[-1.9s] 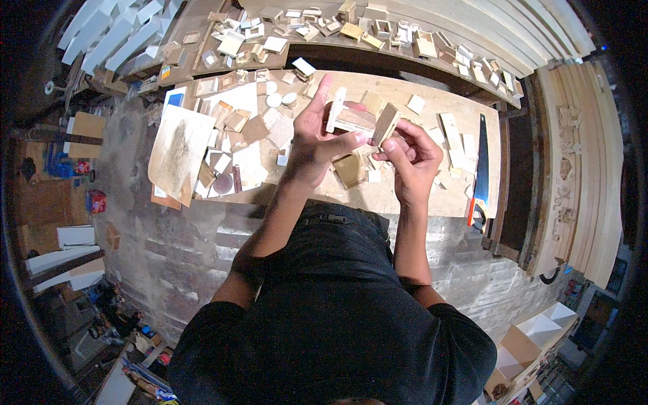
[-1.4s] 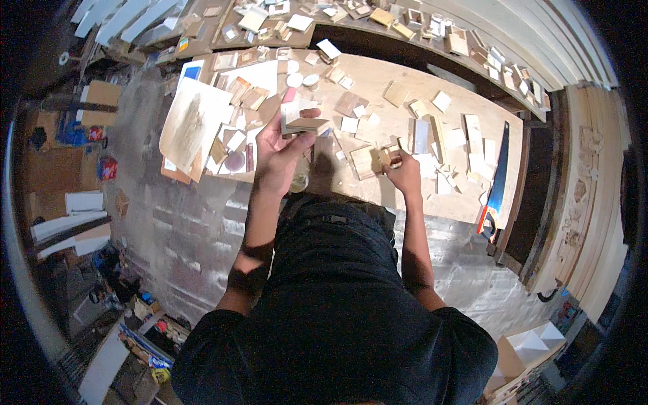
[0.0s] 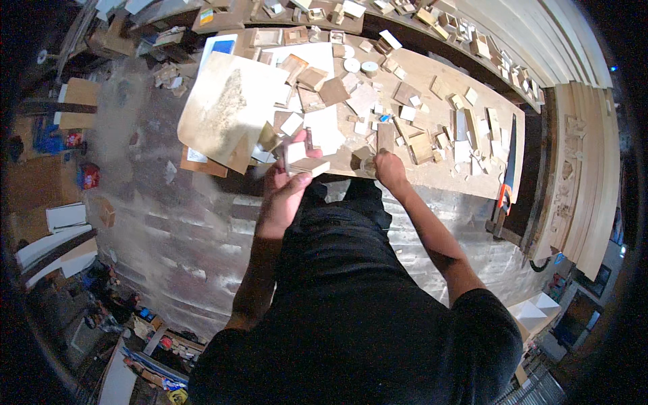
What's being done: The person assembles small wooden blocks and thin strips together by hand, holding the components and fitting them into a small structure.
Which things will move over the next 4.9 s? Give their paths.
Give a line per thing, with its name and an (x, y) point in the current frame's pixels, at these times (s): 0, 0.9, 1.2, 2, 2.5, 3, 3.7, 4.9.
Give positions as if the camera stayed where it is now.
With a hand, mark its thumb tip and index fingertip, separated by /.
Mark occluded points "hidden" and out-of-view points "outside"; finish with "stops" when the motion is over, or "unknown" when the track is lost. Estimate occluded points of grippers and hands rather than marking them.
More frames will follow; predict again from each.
small wooden block assembly: (305, 162) (312, 165) (308, 162) (280, 163) (292, 157) (295, 156) (306, 143) hidden
thin wooden glue stick: hidden (374, 148) (378, 160) (372, 158) (375, 160) (368, 160) (383, 144) (346, 152)
left hand: (307, 176)/(302, 137) (320, 183)/(307, 135) (313, 180)/(304, 135) (287, 175)/(273, 142) (301, 170)/(285, 135) (306, 170)/(288, 135) (313, 158)/(300, 118) unknown
right hand: (379, 165)/(380, 164) (375, 161)/(379, 159) (383, 160)/(387, 159) (373, 162)/(378, 161) (377, 161)/(380, 160) (369, 162)/(374, 161) (397, 141)/(393, 147) (359, 165)/(370, 161)

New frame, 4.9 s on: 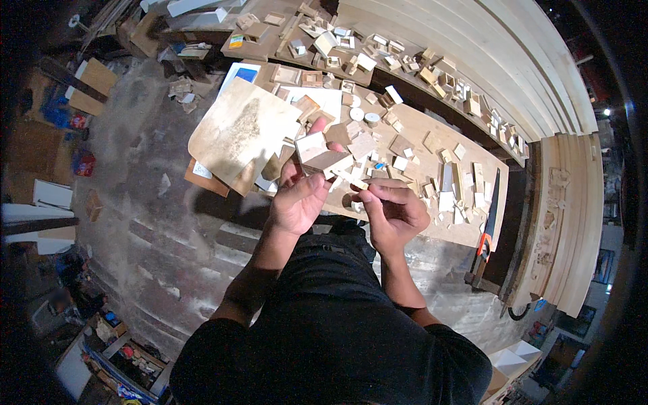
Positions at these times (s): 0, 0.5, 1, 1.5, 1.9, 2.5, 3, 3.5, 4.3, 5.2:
small wooden block assembly: hidden (324, 167) (327, 173) (321, 167) (305, 162) (339, 157) (411, 153) (415, 165) (355, 162) (269, 176)
thin wooden glue stick: (353, 180) (345, 193) (364, 183) (356, 188) (349, 179) (370, 176) (431, 172) (427, 186) (371, 188) (363, 205)
right hand: (362, 191)/(371, 189) (358, 204)/(368, 202) (369, 199)/(379, 196) (361, 203)/(370, 200) (355, 195)/(364, 192) (381, 186)/(390, 183) (435, 183)/(445, 180) (429, 198)/(434, 195) (383, 202)/(390, 200) (366, 209)/(369, 208)

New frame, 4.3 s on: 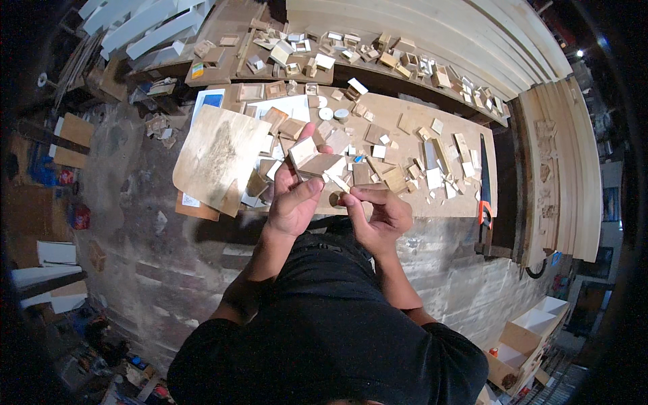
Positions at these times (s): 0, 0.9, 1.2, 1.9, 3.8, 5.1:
small wooden block assembly: (316, 161) (247, 193) (236, 213) (238, 201) (305, 159) (307, 171)
thin wooden glue stick: (339, 182) (350, 201) (348, 201) (350, 197) (339, 172) (331, 198)
left hand: (317, 183)/(308, 131) (251, 203)/(238, 177) (237, 223)/(229, 200) (240, 211)/(230, 189) (310, 180)/(300, 128) (309, 196)/(300, 138)
right hand: (355, 193)/(361, 189) (354, 204)/(357, 202) (348, 203)/(353, 204) (351, 196)/(355, 197) (352, 183)/(353, 176) (348, 198)/(347, 188)

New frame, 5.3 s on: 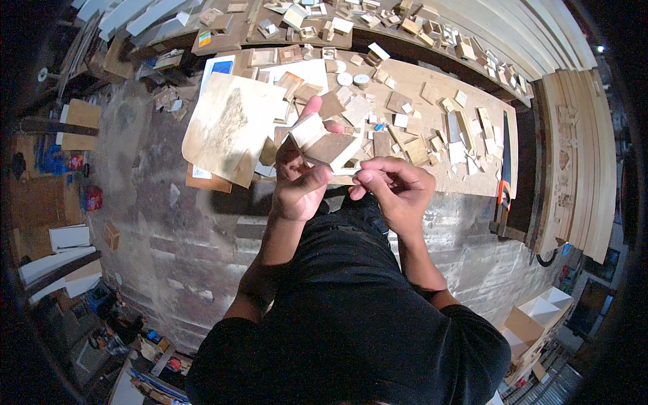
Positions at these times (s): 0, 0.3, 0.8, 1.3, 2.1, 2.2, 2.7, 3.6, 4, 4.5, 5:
small wooden block assembly: (324, 144) (317, 144) (333, 154) (336, 153) (351, 148) (356, 147) (366, 129) (333, 142) (292, 137) (265, 153) (281, 165)
thin wooden glue stick: (347, 171) (373, 172) (378, 165) (380, 156) (386, 157) (395, 145) (401, 146) (373, 145) (383, 144) (374, 167) (367, 167)
left hand: (327, 172)/(312, 106) (321, 173)/(307, 106) (343, 189)/(323, 109) (345, 184)/(321, 110) (363, 177)/(333, 107) (366, 175)/(336, 106) (380, 155)/(347, 94) (349, 167)/(315, 104) (311, 159)/(274, 107) (280, 167)/(244, 129) (296, 184)/(264, 136)
right hand: (363, 174)/(364, 165) (380, 177)/(380, 168) (389, 177)/(389, 173) (389, 165)/(387, 165) (397, 162)/(394, 163) (407, 155)/(404, 157) (414, 147)/(411, 148) (383, 155)/(381, 156) (391, 151)/(388, 148) (380, 168)/(383, 168) (367, 168)/(371, 166)

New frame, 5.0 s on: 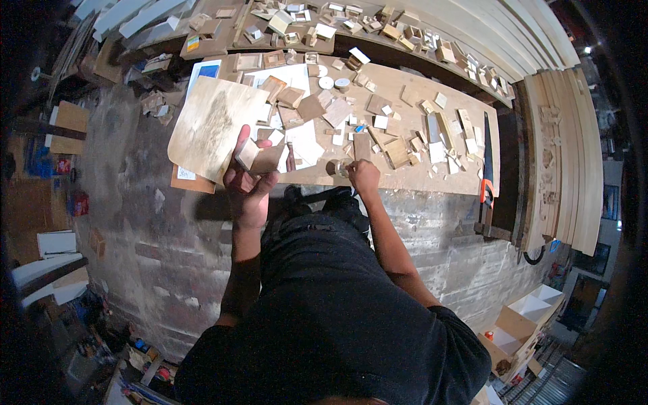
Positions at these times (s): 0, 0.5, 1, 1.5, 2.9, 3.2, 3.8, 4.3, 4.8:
small wooden block assembly: (261, 157) (261, 156) (282, 146) (307, 143) (308, 140) (308, 140) (306, 137) (312, 134) (315, 133)
thin wooden glue stick: (348, 168) (350, 168) (356, 149) (355, 163) (351, 156) (337, 159) (325, 158) (335, 152) (347, 149)
left hand: (275, 174)/(246, 131) (274, 171)/(247, 129) (293, 162)/(271, 119) (312, 164)/(298, 110) (309, 160)/(299, 109) (305, 159)/(299, 108) (305, 155)/(299, 107) (313, 153)/(301, 105) (318, 151)/(305, 105)
right hand: (348, 168)/(352, 167) (348, 167)/(352, 167) (373, 148)/(369, 151) (378, 168)/(377, 162) (365, 171)/(370, 170) (345, 171)/(351, 172) (335, 172)/(343, 169) (346, 164)/(354, 163) (354, 163)/(361, 161)

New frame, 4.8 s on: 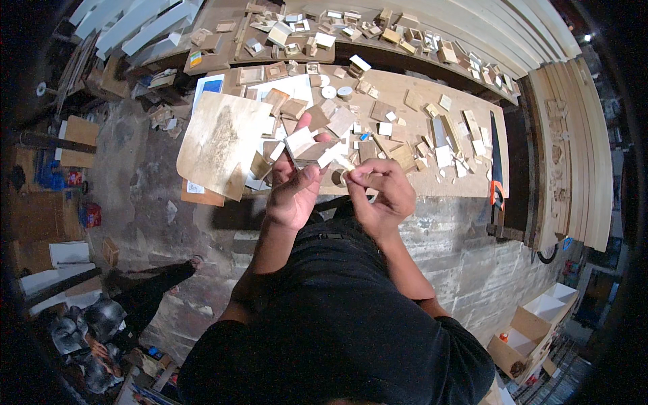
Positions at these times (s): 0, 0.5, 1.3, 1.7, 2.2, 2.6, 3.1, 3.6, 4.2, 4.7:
small wooden block assembly: (312, 149) (315, 142) (326, 122) (326, 122) (269, 149) (238, 170) (231, 178) (225, 180) (233, 177) (255, 161)
thin wooden glue stick: (344, 163) (356, 151) (365, 138) (358, 140) (365, 170) (352, 176) (353, 175) (351, 176) (353, 176) (349, 161)
left hand: (313, 168)/(302, 120) (320, 157)/(304, 113) (335, 137)/(315, 98) (335, 138)/(313, 99) (274, 162)/(257, 131) (245, 182)/(228, 155) (236, 188)/(221, 166) (231, 190)/(217, 167) (237, 187)/(223, 162) (258, 171)/(244, 142)
right hand: (352, 176)/(358, 175) (359, 171)/(367, 168) (369, 151)/(378, 149) (366, 150)/(374, 146) (372, 172)/(371, 166) (357, 180)/(358, 178) (358, 175)/(361, 176) (356, 176)/(359, 176) (358, 177)/(360, 176) (362, 167)/(361, 161)

